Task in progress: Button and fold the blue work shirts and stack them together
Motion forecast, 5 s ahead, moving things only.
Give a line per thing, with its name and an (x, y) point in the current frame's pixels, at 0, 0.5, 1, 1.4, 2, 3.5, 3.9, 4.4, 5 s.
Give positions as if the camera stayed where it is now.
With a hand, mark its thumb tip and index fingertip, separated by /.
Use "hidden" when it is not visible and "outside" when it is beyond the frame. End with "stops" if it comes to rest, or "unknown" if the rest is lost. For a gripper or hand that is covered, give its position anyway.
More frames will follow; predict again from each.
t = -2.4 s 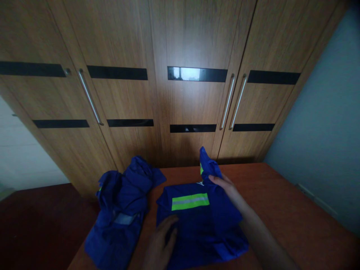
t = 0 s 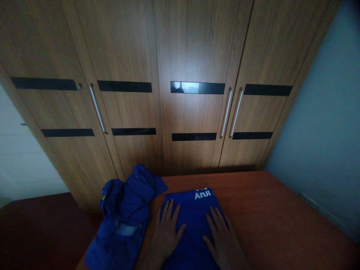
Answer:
blue work shirt with reflective stripes: (192, 231) (192, 231) (200, 229) (220, 213) (249, 196) (253, 197) stops
blue work shirt with reflective stripes: (124, 218) (124, 218) (124, 218) (124, 218) (124, 218) (129, 215) (146, 215) (194, 216) (198, 214)
left hand: (182, 225)/(180, 205) (178, 249)/(179, 225) (179, 267)/(181, 240) (208, 240)/(204, 216) (244, 215)/(234, 198) (114, 197)/(103, 191) (138, 208)/(138, 198) (186, 225)/(187, 215) (179, 229)/(185, 224)
right hand: (205, 237)/(206, 215) (214, 245)/(212, 223) (210, 256)/(207, 234) (231, 232)/(226, 216) (259, 210)/(253, 200) (233, 210)/(233, 198) (224, 218)/(221, 205) (213, 213)/(210, 204) (186, 206)/(182, 196)

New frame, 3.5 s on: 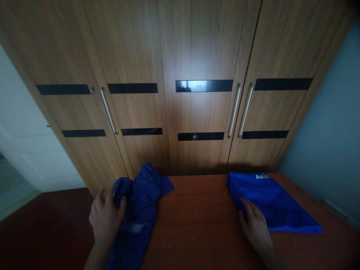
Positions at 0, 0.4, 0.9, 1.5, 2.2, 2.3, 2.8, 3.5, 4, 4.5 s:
blue work shirt with reflective stripes: (137, 212) (153, 213) (200, 217) (205, 215) (199, 226) (199, 224) (193, 222) (198, 221) (199, 231) (197, 232)
left hand: (123, 194)/(114, 187) (146, 205)/(145, 195) (192, 226)/(193, 215) (185, 229)/(191, 224) (172, 216)/(172, 221) (173, 217)/(172, 221) (170, 217)/(168, 222) (153, 208)/(156, 201) (164, 240)/(166, 225) (159, 239)/(163, 247)
right hand: (242, 213)/(242, 200) (233, 220)/(229, 206) (220, 215)/(217, 205) (193, 206)/(188, 196) outside/(168, 261) (174, 251)/(169, 246) (185, 179)/(186, 179) (236, 197)/(229, 188) (232, 227)/(231, 223) (235, 221)/(227, 206)

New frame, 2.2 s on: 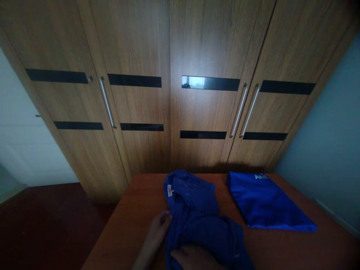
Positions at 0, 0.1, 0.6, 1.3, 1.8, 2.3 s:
left hand: (174, 214)/(174, 218) (175, 215)/(173, 219) (173, 215)/(170, 219) (155, 206)/(158, 199) (165, 238)/(167, 223) (161, 237)/(165, 245)
right hand: outside/(170, 259) (178, 249)/(172, 244) (186, 177)/(186, 177) (240, 196)/(232, 187) (235, 225)/(233, 221) (236, 219)/(228, 204)

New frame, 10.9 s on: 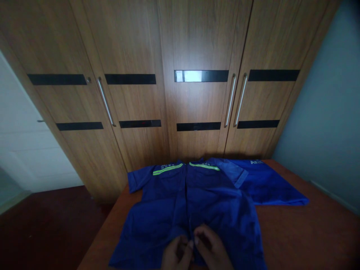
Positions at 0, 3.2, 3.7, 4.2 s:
right hand: (195, 236)/(193, 241) (196, 244)/(199, 252) (195, 248)/(200, 258) (188, 219)/(188, 217)

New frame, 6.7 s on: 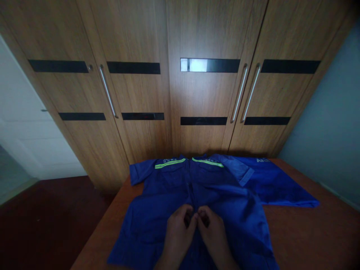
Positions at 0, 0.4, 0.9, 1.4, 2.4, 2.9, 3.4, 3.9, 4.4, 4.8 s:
left hand: (194, 215)/(196, 216) (192, 211)/(194, 212) (194, 214)/(192, 213) (188, 220)/(193, 219) (187, 192)/(188, 191) (186, 193)/(189, 193) (191, 183)/(189, 187) (190, 182)/(188, 183) (191, 186)/(191, 186) (191, 186)/(193, 187)
right hand: (198, 215)/(196, 219) (197, 215)/(196, 219) (198, 212)/(199, 220) (196, 216)/(196, 223) (197, 188)/(197, 189) (196, 192)/(194, 192) (196, 191)/(194, 191) (195, 188)/(194, 189) (196, 186)/(194, 186) (194, 183)/(193, 184)

